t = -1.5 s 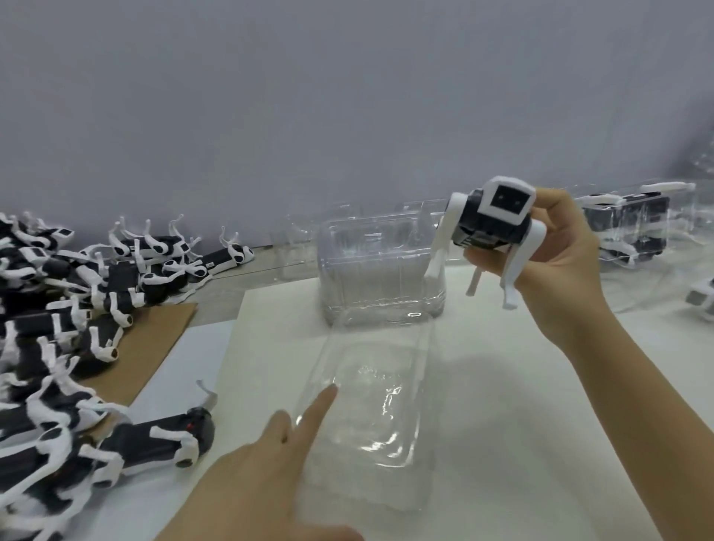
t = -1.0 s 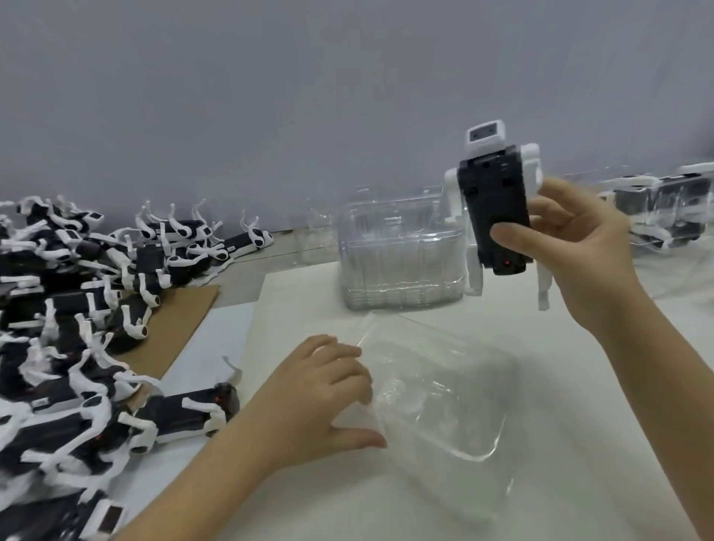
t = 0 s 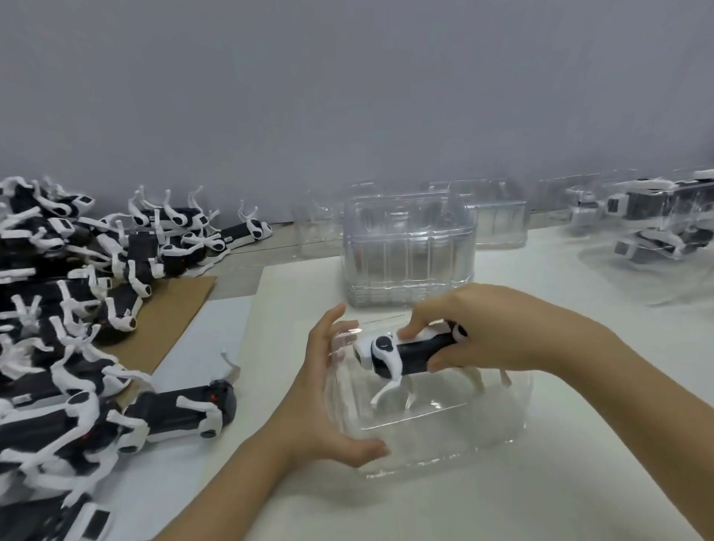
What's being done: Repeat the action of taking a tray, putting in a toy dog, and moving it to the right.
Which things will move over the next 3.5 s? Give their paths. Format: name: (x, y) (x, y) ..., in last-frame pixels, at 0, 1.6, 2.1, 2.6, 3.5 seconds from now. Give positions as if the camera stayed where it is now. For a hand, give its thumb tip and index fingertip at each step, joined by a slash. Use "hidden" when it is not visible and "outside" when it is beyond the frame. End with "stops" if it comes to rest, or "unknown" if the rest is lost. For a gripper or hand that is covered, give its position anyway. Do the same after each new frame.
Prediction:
black and white toy dog: (413, 352) hidden hidden (423, 313) (404, 251)
clear plastic tray: (430, 402) hidden hidden (420, 326) (404, 259)

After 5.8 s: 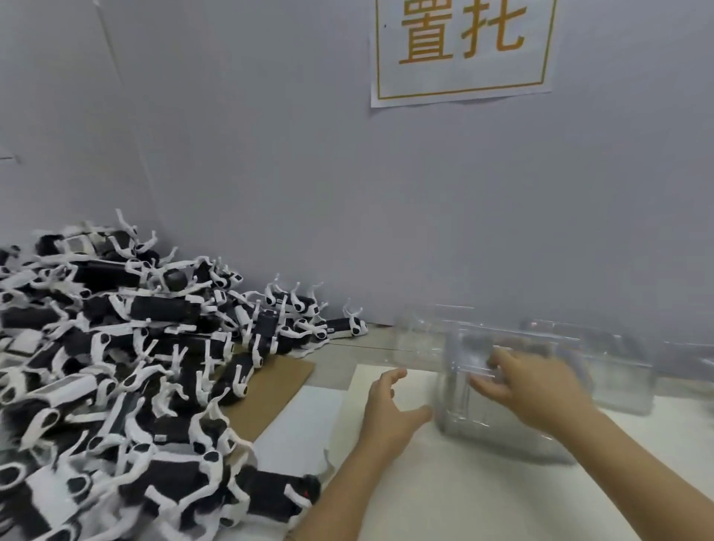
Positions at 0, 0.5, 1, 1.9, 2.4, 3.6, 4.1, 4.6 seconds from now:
stack of clear plastic trays: (508, 396) hidden hidden (488, 426) (490, 403) stops
clear plastic tray: hidden hidden hidden (532, 355) (492, 349) hidden hidden outside

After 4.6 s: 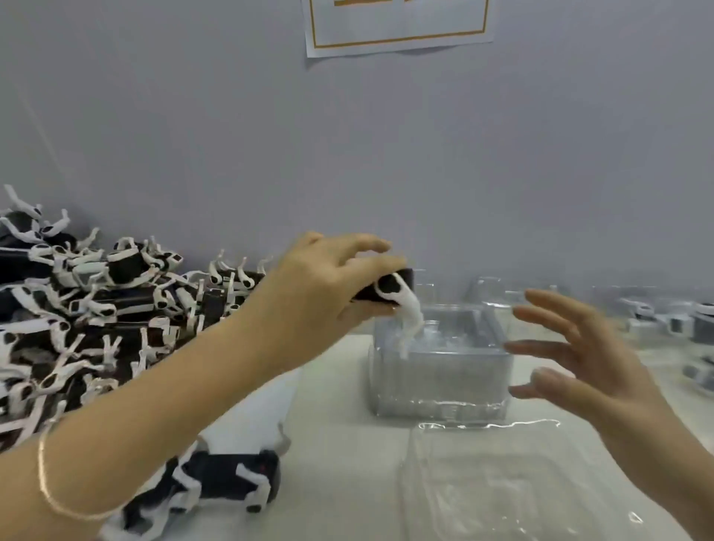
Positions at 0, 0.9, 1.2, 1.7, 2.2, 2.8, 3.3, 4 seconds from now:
clear plastic tray: (513, 485) (457, 515) outside (490, 492) (497, 502) (478, 483) (462, 472) (458, 452)
black and white toy dog: hidden (641, 393) (618, 405) (615, 399) (515, 395) (465, 444) (458, 440) (458, 420)

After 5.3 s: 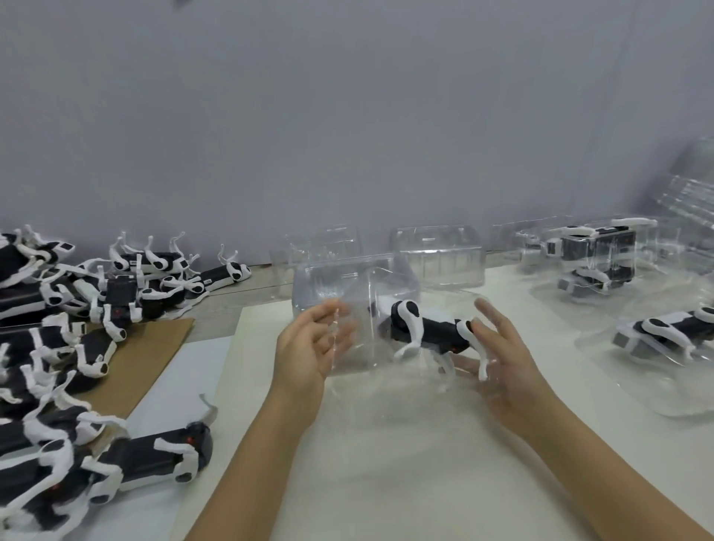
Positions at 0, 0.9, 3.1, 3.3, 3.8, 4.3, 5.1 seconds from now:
stack of clear plastic trays: (351, 292) (351, 292) (351, 292) (357, 311) (353, 310) (346, 288) (357, 283)
clear plastic tray: (407, 351) (553, 315) hidden hidden hidden hidden hidden
black and white toy dog: (433, 332) (555, 301) hidden hidden hidden hidden hidden
left hand: (328, 328)/(343, 304) (541, 317)/(462, 249) (340, 298)/(295, 281) (362, 357)/(301, 293) (353, 349)/(313, 308) (326, 298)/(324, 312) (348, 278)/(343, 269)
right hand: (470, 322)/(469, 295) (651, 266)/(628, 244) (652, 325)/(657, 305) (435, 306)/(438, 282) (328, 310)/(356, 297) (345, 255)/(367, 270) (349, 289)/(381, 223)

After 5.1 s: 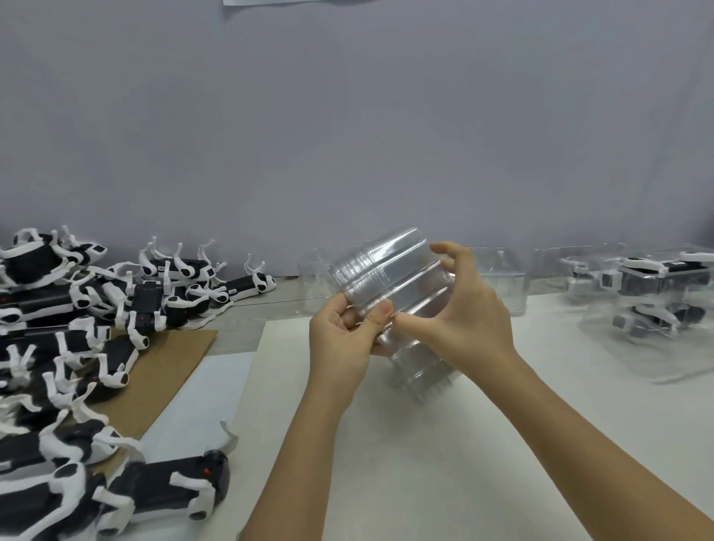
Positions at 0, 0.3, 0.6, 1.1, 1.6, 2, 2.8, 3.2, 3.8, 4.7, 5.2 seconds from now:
stack of clear plastic trays: (399, 312) (391, 306) (386, 303) (375, 332) (396, 343) stops
clear plastic tray: hidden hidden hidden (520, 254) (467, 288) (449, 329) (442, 336) (599, 305) (523, 430) stops
clear plastic tray: hidden hidden hidden (511, 249) (447, 287) (433, 323) (429, 328) (249, 244) (388, 273) (388, 282) (392, 288)
left hand: (387, 303)/(383, 294) (386, 302)/(378, 290) (390, 303)/(380, 291) (345, 356)/(354, 365) (468, 311)/(456, 286) (434, 282)/(404, 313) (412, 291)/(418, 287) (194, 240)/(219, 220) (356, 311)/(375, 307) (349, 270)/(333, 273) (340, 258)/(338, 286)
right hand: (390, 317)/(428, 246) (395, 306)/(413, 266) (404, 292)/(409, 264) (527, 253)/(535, 222) (440, 319)/(458, 288) (444, 322)/(462, 258) (474, 319)/(481, 254) (652, 336)/(638, 277) (417, 285)/(421, 255) (435, 280)/(439, 279) (439, 282)/(459, 258)

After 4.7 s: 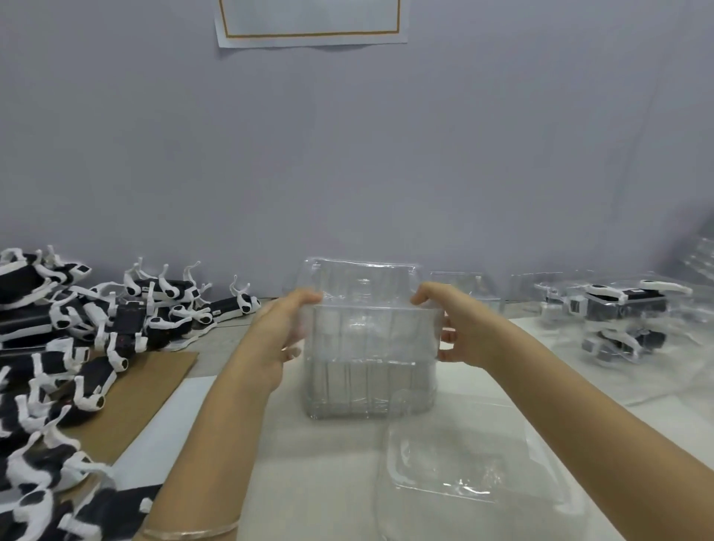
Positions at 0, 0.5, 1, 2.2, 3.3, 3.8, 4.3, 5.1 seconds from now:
clear plastic tray: (474, 469) (474, 469) (474, 469) (474, 469) (474, 469) (474, 469) (474, 469) outside
clear plastic tray: (366, 307) (371, 312) (370, 305) (374, 292) stops
left hand: (328, 295)/(314, 297) (320, 284)/(319, 310) (322, 269)/(304, 316) (271, 266)/(285, 293) unknown
right hand: (410, 305)/(414, 304) (415, 307)/(435, 283) (408, 274)/(429, 305) (456, 258)/(444, 277) unknown

